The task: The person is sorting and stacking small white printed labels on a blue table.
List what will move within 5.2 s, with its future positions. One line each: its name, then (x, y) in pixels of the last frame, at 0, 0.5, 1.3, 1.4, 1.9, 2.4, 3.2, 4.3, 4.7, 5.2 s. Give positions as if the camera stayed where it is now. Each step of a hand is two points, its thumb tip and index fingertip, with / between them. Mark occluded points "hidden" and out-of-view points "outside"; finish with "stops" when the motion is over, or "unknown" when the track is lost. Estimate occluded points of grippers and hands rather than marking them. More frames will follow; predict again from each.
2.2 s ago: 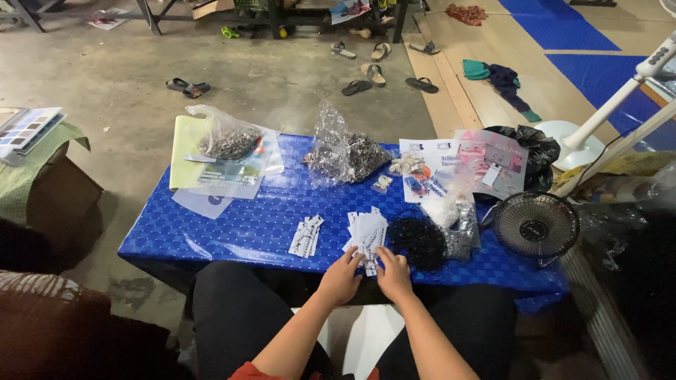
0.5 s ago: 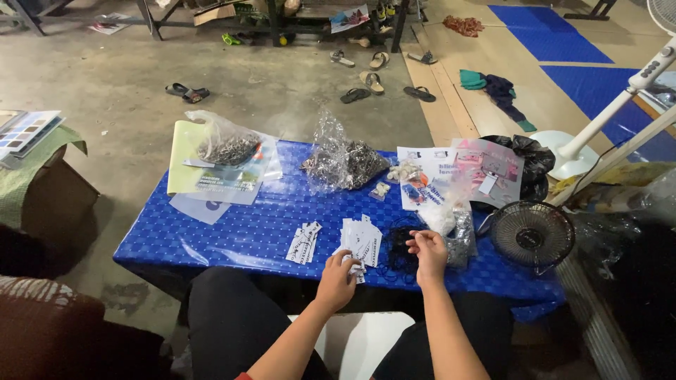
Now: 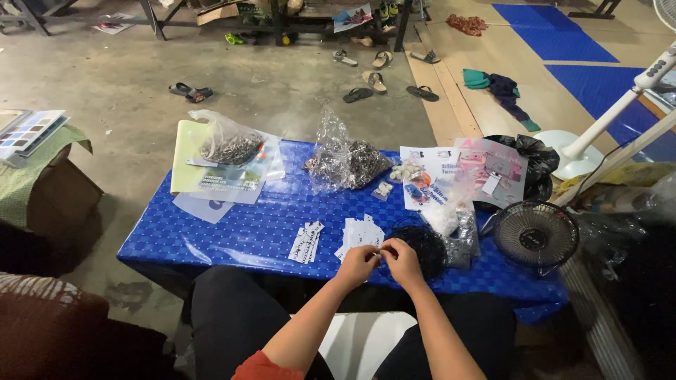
thin black string: (379, 250) (393, 250) (410, 255) (411, 254) (415, 255) (414, 255) (409, 258) (393, 259) (405, 253) (415, 242)
left hand: (380, 256)/(382, 251) (358, 246)/(360, 245) (355, 247)/(354, 247) (355, 250)/(354, 251) (355, 264)/(357, 255) (371, 274)/(380, 260) (349, 267)/(352, 262) (356, 278)/(360, 264) (358, 282)/(355, 259) (361, 287)/(357, 259)
right hand: (380, 252)/(379, 249) (394, 250)/(393, 248) (409, 252)/(410, 254) (411, 252)/(411, 256) (423, 249)/(423, 254) (423, 250)/(418, 249) (418, 252)/(414, 251) (391, 258)/(389, 261) (410, 251)/(407, 250) (414, 249)/(411, 246)

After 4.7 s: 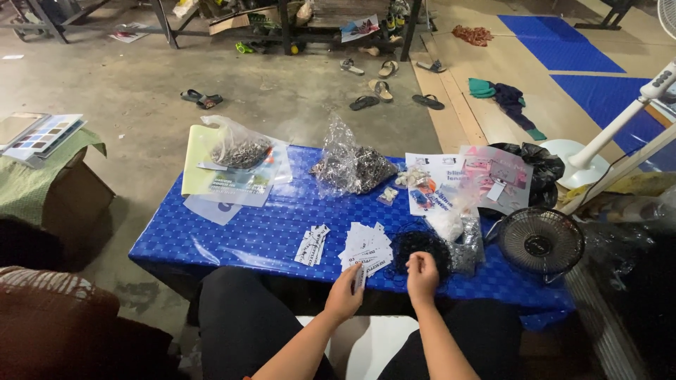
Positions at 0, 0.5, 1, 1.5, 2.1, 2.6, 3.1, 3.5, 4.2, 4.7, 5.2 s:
white printed label: (359, 279) (362, 282) (359, 283) (364, 278) (361, 277) (361, 275) (358, 274) (356, 273) (346, 273) (339, 270) (344, 277)
thin black string: (410, 259) (419, 248) (413, 251) (389, 261) (371, 271) (370, 274) (367, 275) (369, 273) (367, 271) (368, 266) (370, 265)
left hand: (362, 286)/(360, 264) (366, 291)/(362, 264) (358, 285)/(365, 276) (368, 283)/(368, 273) (366, 279)/(371, 274) (368, 280)/(371, 275) (368, 281)/(364, 277) (361, 276)/(359, 279) (350, 267)/(354, 268) (341, 261)/(346, 265) (343, 260)/(349, 263)
right hand: (415, 257)/(411, 256) (418, 255)/(416, 251) (413, 255)/(411, 250) (389, 262)/(387, 266) (371, 277)/(375, 283) (373, 277)/(366, 274) (370, 277)/(368, 278) (373, 274)/(372, 277) (384, 270)/(383, 272) (402, 262)/(401, 263) (407, 262)/(408, 262)

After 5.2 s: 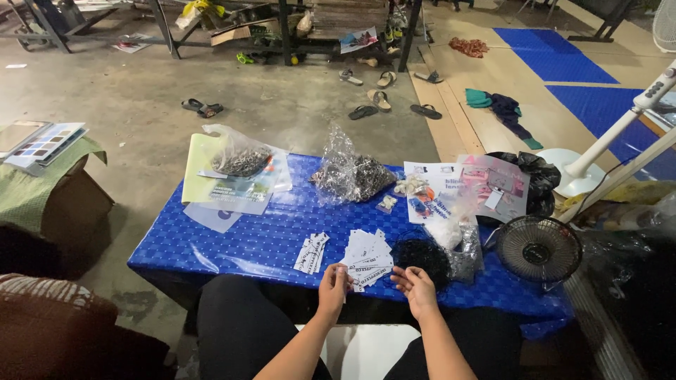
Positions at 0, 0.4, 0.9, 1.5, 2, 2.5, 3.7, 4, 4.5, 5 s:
white printed label: (343, 285) (356, 288) (366, 286) (370, 284) (379, 277) (399, 267) (365, 305) (369, 293) (377, 279) (381, 278)
thin black string: (370, 272) (363, 279) (360, 275) (361, 276) (370, 281) (382, 284) (366, 289) (362, 284) (372, 273) (376, 269)
left hand: (342, 268)/(349, 270) (357, 274)/(363, 276) (359, 275)/(358, 278) (362, 280)/(359, 280) (364, 288)/(368, 283) (369, 299)/(373, 296) (358, 286)/(366, 287) stops
right hand: (406, 270)/(407, 270) (370, 285)/(368, 283) (362, 289)/(361, 293) (364, 285)/(363, 287) (380, 280)/(376, 274) (398, 271)/(398, 264) (371, 301)/(368, 304) (372, 297)/(375, 292) (379, 283)/(382, 279) (383, 280)/(381, 266)

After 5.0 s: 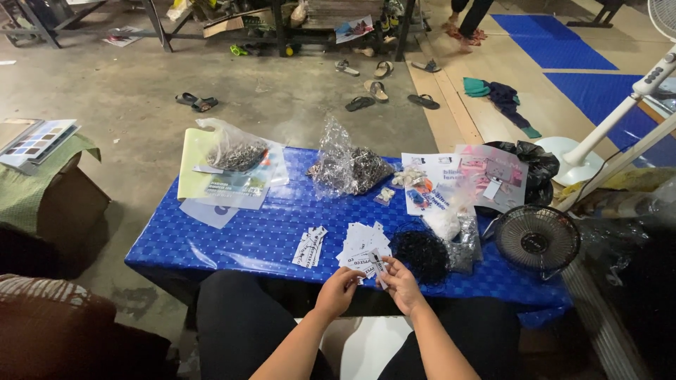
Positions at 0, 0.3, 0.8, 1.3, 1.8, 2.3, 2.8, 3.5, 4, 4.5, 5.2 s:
white printed label: (379, 270) (379, 268) (380, 272) (373, 277) (378, 274) (381, 277) (383, 281) (386, 281) (380, 283) (373, 283) (371, 285)
right hand: (381, 272)/(380, 258) (381, 273)/(378, 260) (380, 274)/(380, 267) (372, 275)/(371, 265) (381, 273)/(379, 261) (389, 262)/(388, 263) (388, 263)/(386, 265) (381, 272)/(380, 263) (374, 274)/(374, 267) stops

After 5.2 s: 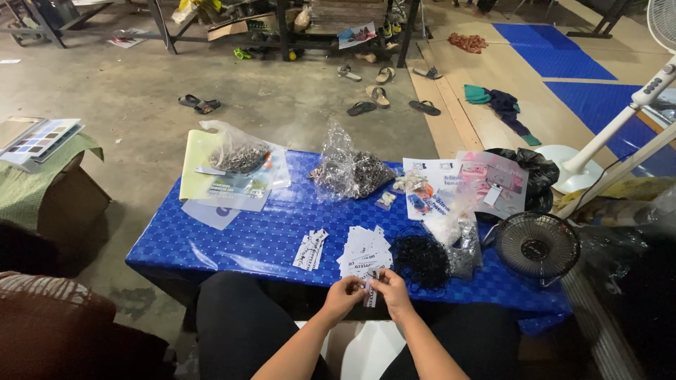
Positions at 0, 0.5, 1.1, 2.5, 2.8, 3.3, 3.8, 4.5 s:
white printed label: (371, 289) (375, 287) (344, 247) (324, 245) stops
white printed label: hidden hidden hidden (368, 260) (369, 260) (363, 262) (368, 271) (367, 280)
thin black string: (373, 275) (378, 273) (344, 235) hidden hidden hidden hidden hidden
left hand: (367, 291)/(365, 287) (368, 296)/(366, 297) (338, 261)/(337, 264) (359, 274)/(356, 266) (354, 272)/(354, 266) (356, 272)/(354, 270) (357, 273)/(358, 275) (361, 278)/(360, 278)
right hand: (370, 280)/(369, 274) (375, 278)/(375, 270) (385, 273)/(382, 271) (384, 275)/(380, 274) (384, 276)/(380, 274) (405, 272)/(403, 265) (412, 275)/(416, 266) (413, 277)/(415, 273)

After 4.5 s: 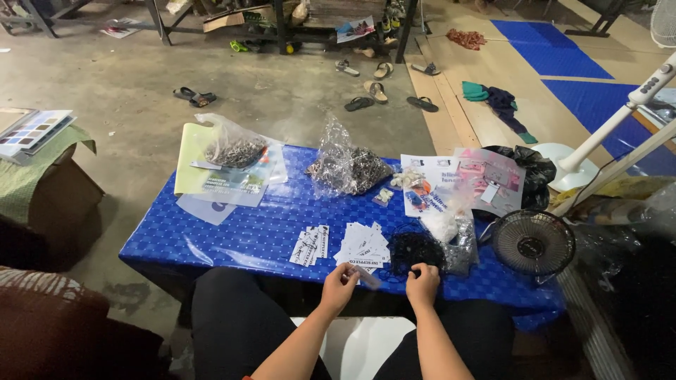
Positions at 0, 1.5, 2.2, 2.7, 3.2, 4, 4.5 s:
white printed label: (365, 277) (362, 283) (346, 274) (358, 278) (356, 278) (347, 277) (342, 271)
thin black string: (413, 269) (427, 241) (402, 224) (365, 266) (376, 271) (378, 271) (381, 268)
left hand: (359, 275)/(358, 274) (358, 275)/(356, 278) (357, 275)/(355, 262) (368, 281)/(366, 290) (371, 284)/(373, 273) (359, 274)/(360, 285) (354, 268)/(352, 277)
right hand: (411, 274)/(413, 270) (427, 239)/(423, 242) (404, 225)/(396, 221) (368, 274)/(362, 273) (384, 277)/(380, 276) (401, 268)/(402, 265) (418, 264)/(422, 260)

